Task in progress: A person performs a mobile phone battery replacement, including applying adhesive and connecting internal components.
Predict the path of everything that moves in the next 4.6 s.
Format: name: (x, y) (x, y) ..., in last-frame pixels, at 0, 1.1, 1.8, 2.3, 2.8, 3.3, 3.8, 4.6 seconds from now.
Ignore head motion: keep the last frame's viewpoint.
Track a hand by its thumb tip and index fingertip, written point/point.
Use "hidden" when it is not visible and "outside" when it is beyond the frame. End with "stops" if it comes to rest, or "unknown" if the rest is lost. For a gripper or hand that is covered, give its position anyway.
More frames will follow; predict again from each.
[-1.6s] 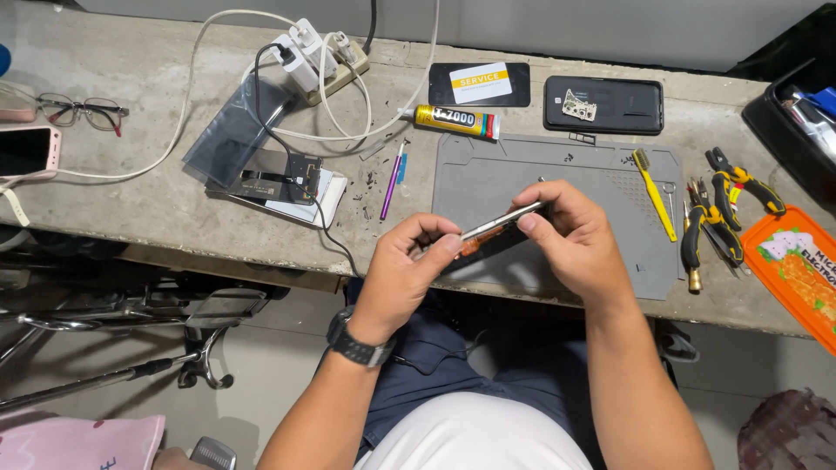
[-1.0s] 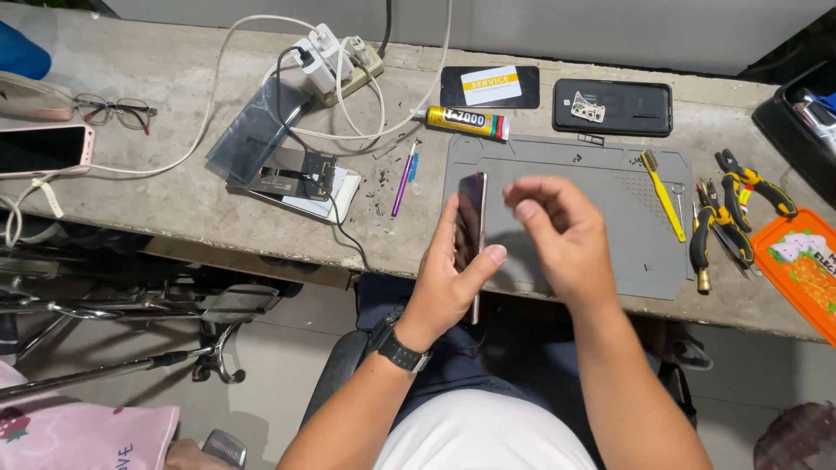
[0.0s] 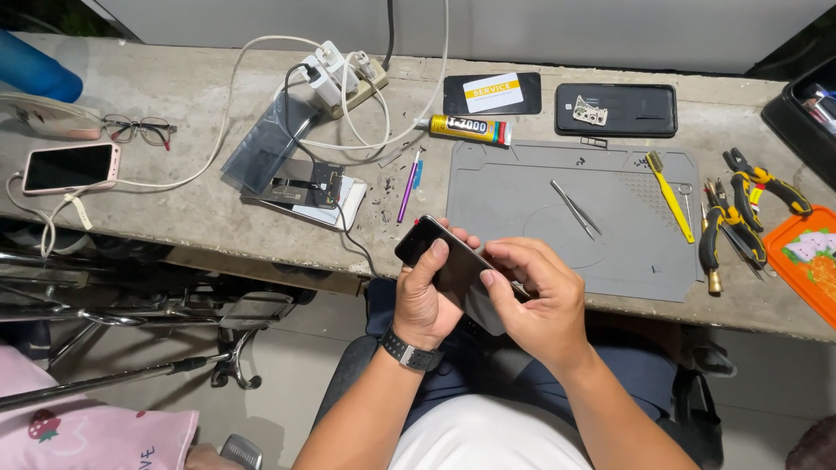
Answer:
left hand: (445, 244)/(445, 221) (465, 246)/(461, 226) (452, 239)/(456, 219) (448, 248)/(456, 216) (448, 253)/(452, 228) (448, 252)/(452, 225) (458, 252)/(461, 229) (432, 232)/(436, 217)
right hand: (489, 270)/(491, 251) (494, 263)/(487, 254) (482, 278)/(488, 255) (489, 281)/(489, 265) (487, 286)/(486, 271) (479, 283)/(473, 261) (486, 277)/(478, 254) (487, 278)/(482, 254)

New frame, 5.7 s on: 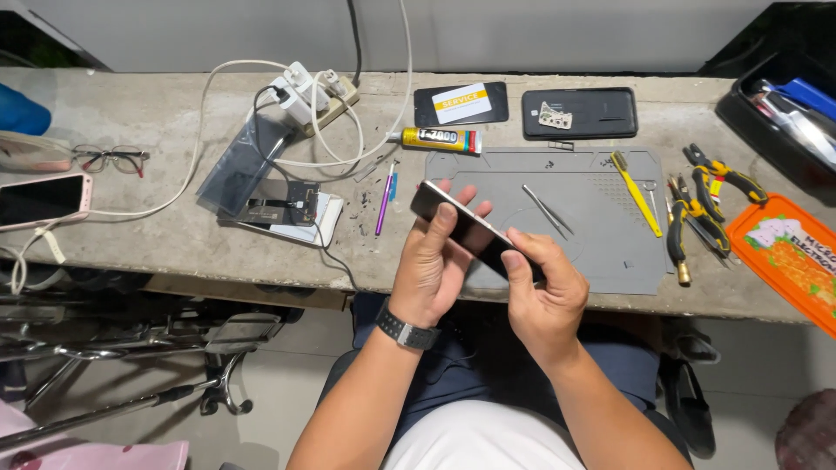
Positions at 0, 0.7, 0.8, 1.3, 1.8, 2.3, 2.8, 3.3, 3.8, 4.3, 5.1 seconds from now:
smartphone with back cover removed: (477, 235) (449, 234) (443, 237) (430, 254) (419, 260) (429, 263) (440, 263) (447, 275) (430, 283) (397, 267) (368, 263)
left hand: (451, 209)/(448, 183) (442, 218)/(448, 193) (436, 221)/(443, 191) (436, 255)/(439, 212) (415, 258)/(418, 217) (448, 273)/(438, 232) (463, 268)/(459, 248) (468, 272)/(468, 249) (421, 261)/(438, 253) (402, 265)/(400, 250) (355, 248)/(362, 237)
right hand: (510, 251)/(510, 233) (525, 267)/(517, 250) (526, 262)/(508, 249) (470, 296)/(466, 297) (453, 304)/(450, 291) (462, 290)/(461, 285) (471, 273)/(466, 282) (472, 267)/(467, 282) (478, 269)/(462, 276) (438, 299)/(436, 308) (402, 338)/(410, 307)

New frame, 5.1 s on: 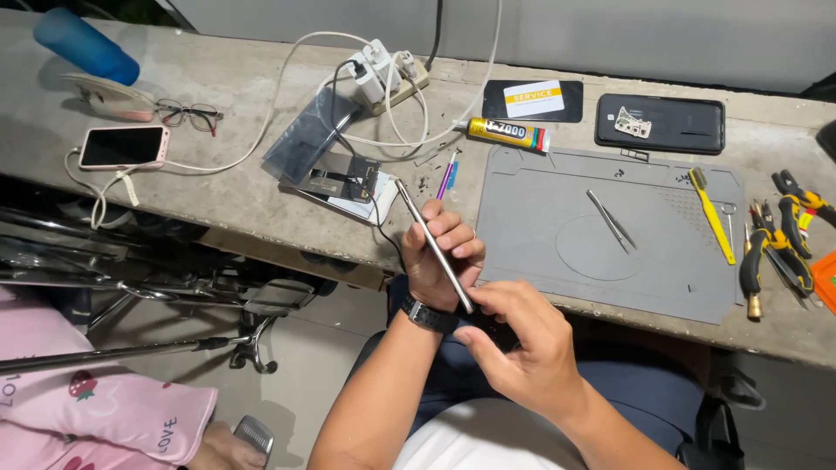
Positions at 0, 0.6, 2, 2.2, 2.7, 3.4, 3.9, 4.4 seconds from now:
smartphone with back cover removed: (434, 245) (435, 249) (445, 267) (468, 292) (479, 286) (491, 291) (510, 292) (452, 250)
left hand: (420, 230)/(427, 219) (420, 232)/(425, 221) (438, 256)/(441, 242) (486, 282)/(474, 268) (510, 305)/(494, 281) (521, 312)/(509, 303) (519, 302)/(494, 303) (490, 244)/(480, 234)
right hand: (461, 324)/(473, 295) (473, 309)/(477, 311) (493, 293)/(487, 290) (485, 273)/(480, 261) (503, 279)/(493, 277) (523, 287)/(515, 289) (511, 278)/(505, 278) (607, 242)/(583, 277)

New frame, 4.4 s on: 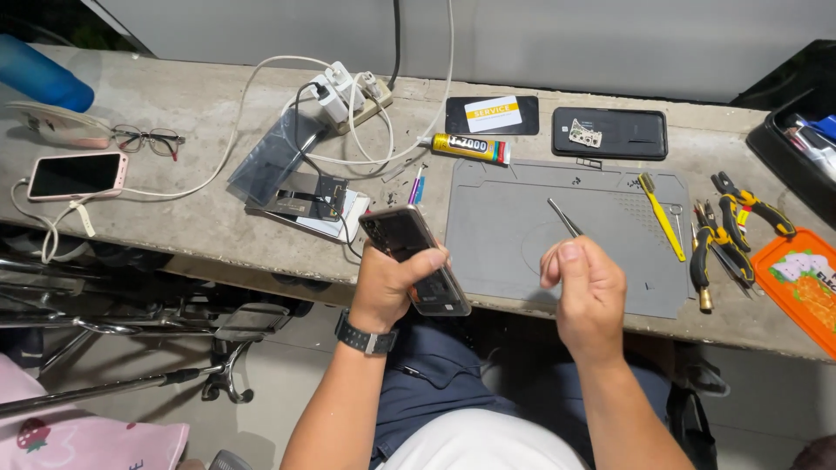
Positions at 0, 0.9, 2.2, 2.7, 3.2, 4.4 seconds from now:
smartphone with back cover removed: (418, 261) (498, 231) (484, 238) stops
left hand: (455, 253)/(444, 244) (482, 193)/(491, 197) (434, 214)/(432, 247) (440, 239)/(431, 213) (480, 256)/(475, 238) (461, 296)/(470, 237)
right hand: (563, 244)/(544, 279) (532, 259)/(518, 251) (508, 263)/(505, 257) (507, 268)/(506, 264) (507, 269)/(508, 262) (501, 291)/(495, 251)

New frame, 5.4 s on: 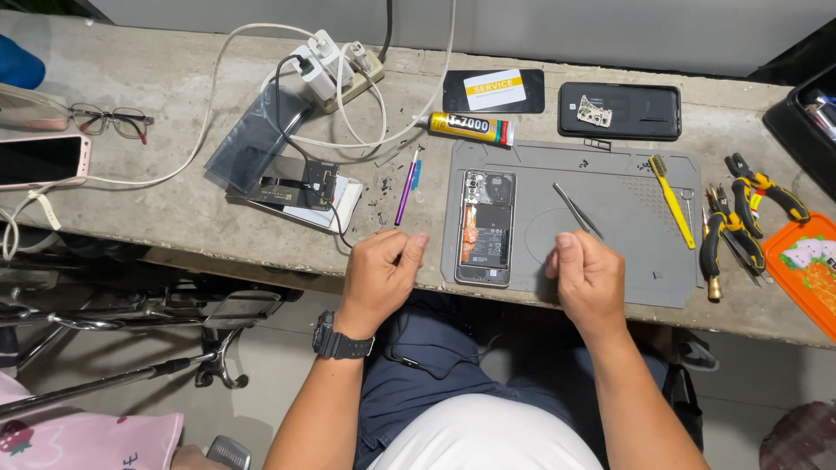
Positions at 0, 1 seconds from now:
left hand: (424, 238)/(417, 267) (476, 256)/(471, 233)
right hand: (563, 232)/(552, 273) (498, 275)/(507, 197)

